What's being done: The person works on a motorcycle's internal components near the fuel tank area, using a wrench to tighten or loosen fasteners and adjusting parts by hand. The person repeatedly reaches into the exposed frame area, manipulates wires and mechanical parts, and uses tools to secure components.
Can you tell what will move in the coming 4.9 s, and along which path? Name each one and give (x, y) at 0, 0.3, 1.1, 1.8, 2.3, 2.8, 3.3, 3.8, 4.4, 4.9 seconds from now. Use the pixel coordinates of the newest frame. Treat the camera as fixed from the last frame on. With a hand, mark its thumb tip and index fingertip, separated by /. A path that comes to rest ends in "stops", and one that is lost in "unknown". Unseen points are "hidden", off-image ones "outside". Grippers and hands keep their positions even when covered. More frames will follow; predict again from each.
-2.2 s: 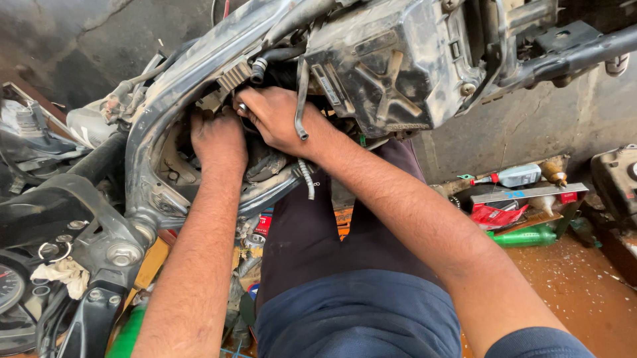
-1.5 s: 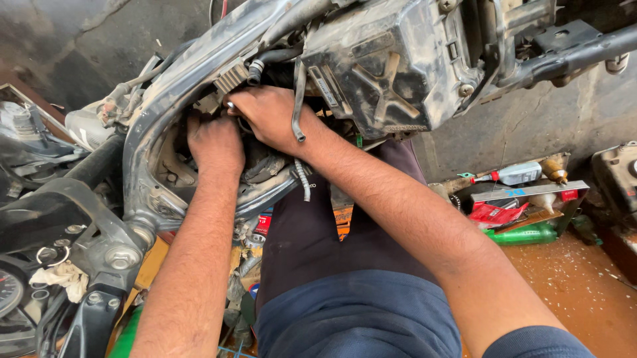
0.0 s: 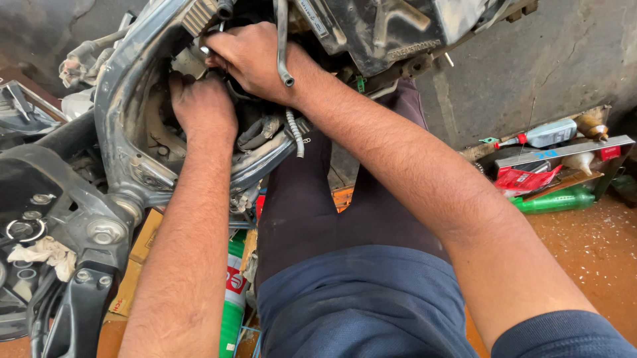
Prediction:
silver ring wrench: (206, 52) (207, 52) (183, 41) (187, 42) (238, 87) (247, 90) hidden hidden (224, 89) (244, 87)
left hand: (215, 95)/(214, 99) (216, 96)/(208, 89) (214, 95)/(215, 99) (216, 99)/(214, 97) (219, 99)/(219, 99) (218, 97)/(220, 97) (228, 91)/(223, 92) (225, 89)/(224, 91) (221, 96)/(223, 93) (222, 96)/(222, 97)
right hand: (210, 61)/(217, 51) (212, 62)/(220, 53) (202, 53)/(216, 51) (204, 57)/(209, 47) (233, 88)/(241, 78) (277, 126)/(284, 113) (235, 92)/(238, 86) (231, 80)/(238, 78) (249, 98)/(250, 92) (242, 104)/(245, 99)

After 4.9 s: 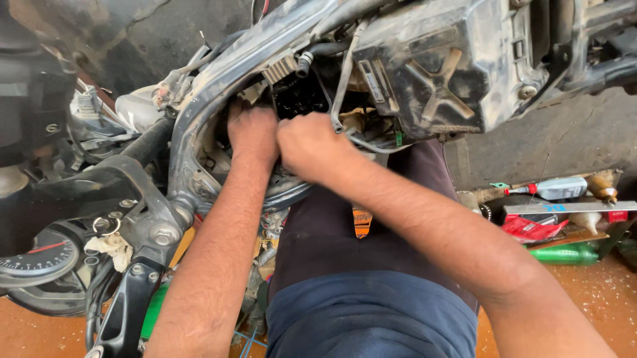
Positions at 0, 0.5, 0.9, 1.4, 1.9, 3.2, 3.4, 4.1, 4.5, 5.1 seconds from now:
silver ring wrench: (300, 130) (323, 133) (332, 118) (331, 118) (329, 123) hidden hidden hidden hidden (278, 102)
left hand: (267, 123)/(267, 124) (267, 123)/(269, 116) (269, 121)/(267, 109) (265, 119)/(265, 110) (265, 117)/(266, 111) (265, 132)/(264, 126) (265, 130)/(264, 124) (266, 131)/(265, 125) (283, 124)/(272, 111) (261, 132)/(262, 121)
right hand: (293, 141)/(296, 137) (352, 144)/(355, 141) (359, 137)/(358, 131) (359, 137)/(358, 131) (356, 140)/(355, 132) (301, 125)/(306, 124) (300, 124)/(305, 124) (291, 121)/(297, 120) (278, 119)/(282, 117) (275, 109)/(281, 102)

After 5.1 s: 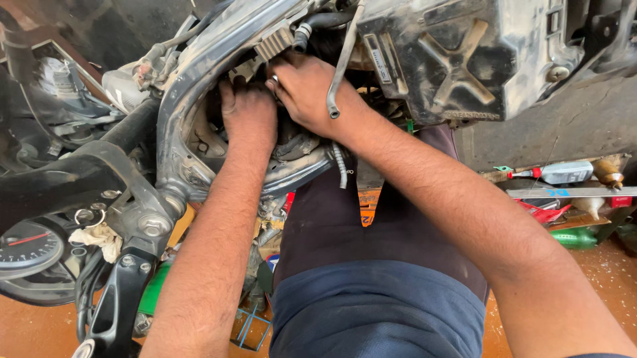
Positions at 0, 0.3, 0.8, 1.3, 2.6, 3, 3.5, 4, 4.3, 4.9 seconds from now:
silver ring wrench: (275, 80) (278, 91) (284, 106) hidden hidden hidden hidden hidden hidden hidden
left hand: (258, 112)/(259, 100) (264, 109)/(261, 102) (262, 108)/(262, 107) (270, 110)/(266, 103) (271, 92)/(257, 60) (273, 108)/(265, 87) (275, 95)/(268, 81) (269, 106)/(267, 101) (272, 108)/(268, 100) (273, 97)/(263, 89)
right hand: (272, 88)/(279, 79) (293, 139)/(295, 125) (308, 129)/(310, 119) (284, 121)/(287, 119) (215, 92)/(184, 83) (269, 97)/(265, 78) (278, 104)/(285, 106) (290, 136)/(295, 134) (291, 120)/(297, 121) (276, 103)/(283, 94)

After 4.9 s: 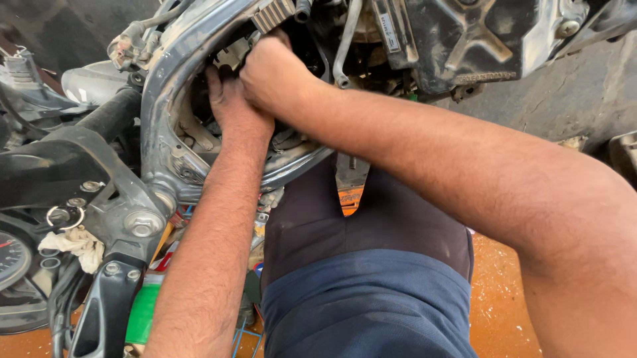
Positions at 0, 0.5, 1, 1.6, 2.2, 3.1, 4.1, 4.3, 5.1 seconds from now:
silver ring wrench: hidden hidden hidden hidden hidden hidden hidden (323, 131) (465, 248)
left hand: (265, 84)/(253, 77) (257, 95)/(252, 84) (257, 101)/(251, 95) (251, 96)/(248, 93) (250, 98)/(247, 94) (263, 87)/(250, 79) (247, 101)/(246, 93) (251, 127)/(250, 104) (227, 68)/(224, 74)
right hand: (270, 87)/(277, 78) (269, 80)/(277, 66) (283, 100)/(293, 91) (292, 118)/(294, 98) (285, 110)/(289, 108) (244, 84)/(248, 85) (276, 93)/(284, 93) (325, 146)/(348, 148) (476, 282)/(452, 282)

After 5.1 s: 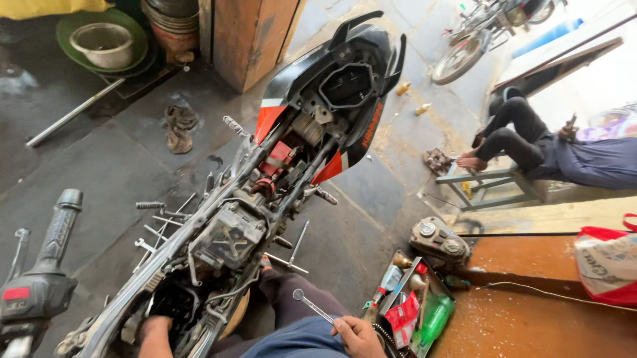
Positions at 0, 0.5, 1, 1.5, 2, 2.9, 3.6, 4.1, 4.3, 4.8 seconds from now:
silver ring wrench: (320, 311) (300, 301) (316, 299) (331, 298) (334, 287) (201, 332) (195, 345) (192, 325) (192, 320) (192, 307)
left hand: (162, 317)/(161, 323) (166, 295)/(165, 301) (177, 286)/(175, 290) (167, 311)/(164, 312) (178, 318)/(175, 319) outside outside (164, 357)/(158, 347) (178, 330)/(176, 326) (178, 334)/(178, 337)
right hand: (338, 323)/(334, 336) (316, 307)/(316, 319) unknown

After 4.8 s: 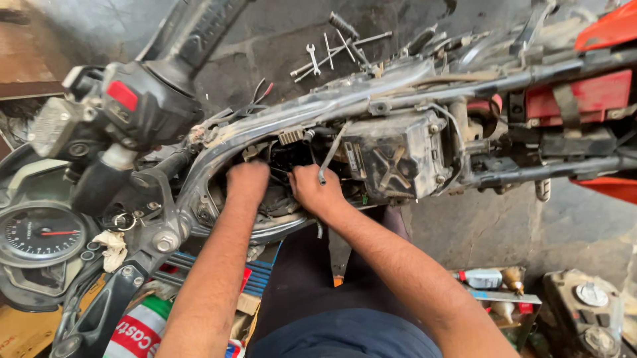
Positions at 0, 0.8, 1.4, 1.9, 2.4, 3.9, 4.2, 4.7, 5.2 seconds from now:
silver ring wrench: (283, 173) (274, 181) (275, 175) (266, 173) (257, 171) (267, 183) (259, 180) (392, 138) (393, 89)
left hand: (257, 172)/(256, 174) (256, 176)/(257, 179) (257, 177)/(257, 178) (253, 180)/(254, 181) (249, 179)/(235, 178) (236, 111)/(221, 108) (242, 187)/(242, 180) (347, 219)/(342, 213) (279, 150)/(284, 152)
right hand: (289, 175)/(300, 183) (288, 172)/(291, 173) (295, 190)/(294, 187) (284, 184)/(289, 185) (271, 173)/(276, 171) (284, 191)/(287, 189) (281, 196)/(286, 208) (384, 174)/(369, 186) (387, 122)/(375, 135)

